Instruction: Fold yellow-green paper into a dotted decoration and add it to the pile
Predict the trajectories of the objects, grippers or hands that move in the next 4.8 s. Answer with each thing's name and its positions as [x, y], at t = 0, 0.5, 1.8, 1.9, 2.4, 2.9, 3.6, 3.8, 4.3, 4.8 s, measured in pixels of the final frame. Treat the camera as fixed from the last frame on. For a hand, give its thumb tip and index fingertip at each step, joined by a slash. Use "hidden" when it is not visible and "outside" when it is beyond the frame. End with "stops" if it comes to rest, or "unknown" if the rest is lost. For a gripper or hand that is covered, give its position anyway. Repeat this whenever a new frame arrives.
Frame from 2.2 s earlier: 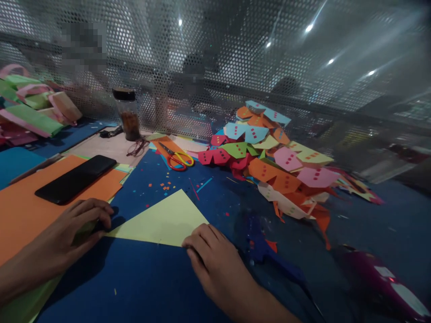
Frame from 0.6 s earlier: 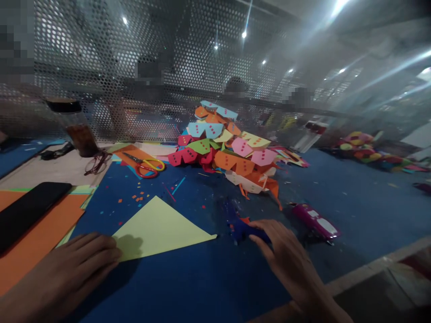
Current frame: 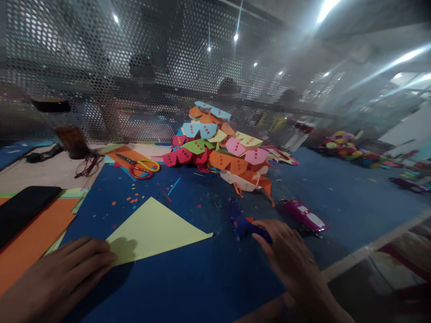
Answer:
left hand: [100, 273]/[114, 261] [101, 274]/[114, 261] [112, 260]/[120, 260] [113, 261]/[120, 260] [117, 258]/[112, 266] [116, 252]/[102, 264] [114, 250]/[98, 264] [113, 249]/[97, 263] [108, 251]/[91, 264] [106, 253]/[109, 258]
right hand: [257, 230]/[253, 225] [171, 258]/[171, 254] [164, 252]/[164, 249] [164, 251]/[165, 250] [166, 248]/[169, 249] [167, 243]/[174, 245] [168, 243]/[177, 242] stops

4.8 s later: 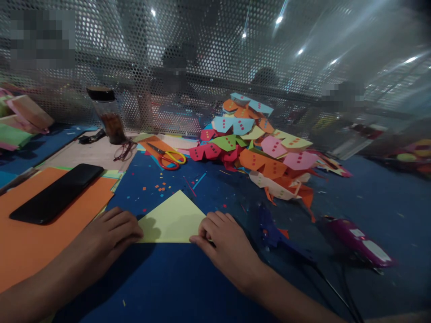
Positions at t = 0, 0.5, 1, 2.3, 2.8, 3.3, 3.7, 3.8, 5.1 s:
left hand: [137, 235]/[139, 239] [132, 249]/[149, 251] [151, 247]/[174, 244] stops
right hand: [191, 237]/[201, 239] [190, 236]/[200, 240] [190, 238]/[200, 239] [208, 238]/[215, 241] [214, 236]/[220, 243] [214, 237]/[222, 241] [219, 232]/[226, 241] [219, 233]/[226, 242] [226, 234]/[229, 243]

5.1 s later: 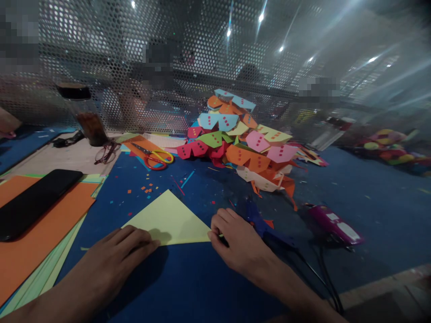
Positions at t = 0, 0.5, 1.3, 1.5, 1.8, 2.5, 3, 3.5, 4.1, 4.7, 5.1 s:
right hand: [215, 230]/[217, 238] [216, 231]/[217, 237] [219, 232]/[218, 238] [220, 231]/[218, 237] [224, 234]/[217, 237] [222, 238]/[206, 234] [180, 255]/[170, 244] [178, 257]/[169, 245] [174, 238]/[173, 241] [190, 237]/[188, 242] [204, 237]/[201, 242]

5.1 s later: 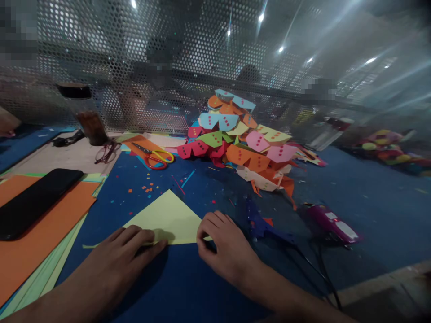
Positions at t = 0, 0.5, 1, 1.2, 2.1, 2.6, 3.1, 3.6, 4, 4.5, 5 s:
left hand: [140, 253]/[168, 244] [139, 253]/[168, 244] [140, 254]/[168, 245] [140, 253]/[168, 244] [145, 247]/[161, 249] [159, 241]/[163, 249] [156, 242]/[160, 251] [154, 240]/[160, 249] [153, 239]/[157, 250] [152, 239]/[154, 249] [146, 240]/[148, 250]
right hand: [205, 236]/[202, 241] [216, 235]/[214, 241] [222, 234]/[220, 241] [226, 234]/[225, 243] [178, 238]/[177, 241] stops

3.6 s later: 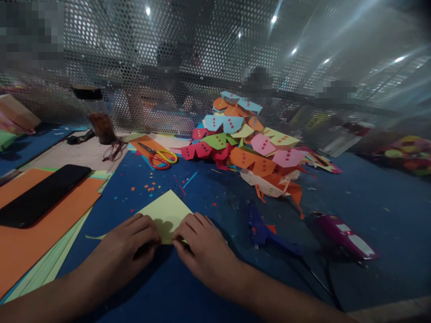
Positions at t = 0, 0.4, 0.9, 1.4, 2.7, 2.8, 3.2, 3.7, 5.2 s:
left hand: [152, 238]/[158, 248] [151, 238]/[154, 249] [150, 237]/[152, 248] [145, 237]/[146, 248] [150, 234]/[142, 242] [148, 235]/[142, 242] [143, 234]/[138, 240] [139, 234]/[133, 241] [120, 235]/[115, 242]

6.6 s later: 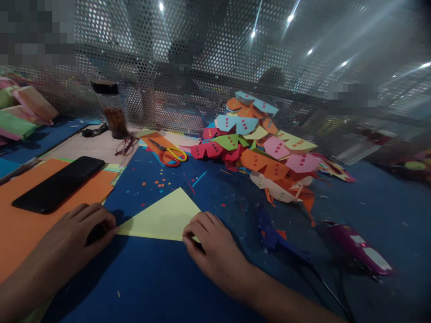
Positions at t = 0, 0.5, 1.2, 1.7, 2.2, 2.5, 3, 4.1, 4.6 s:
left hand: [114, 226]/[110, 229] [107, 225]/[105, 227] [146, 238]/[152, 240] [152, 236]/[156, 237] [151, 235]/[156, 234] [150, 234]/[155, 234] [152, 237]/[153, 242] [151, 235]/[146, 245] [152, 234]/[144, 243]
right hand: [187, 236]/[185, 241] [187, 236]/[185, 241] [182, 240]/[183, 238] [182, 239]/[184, 239] [182, 240]/[182, 240] [180, 242]/[182, 239] stops

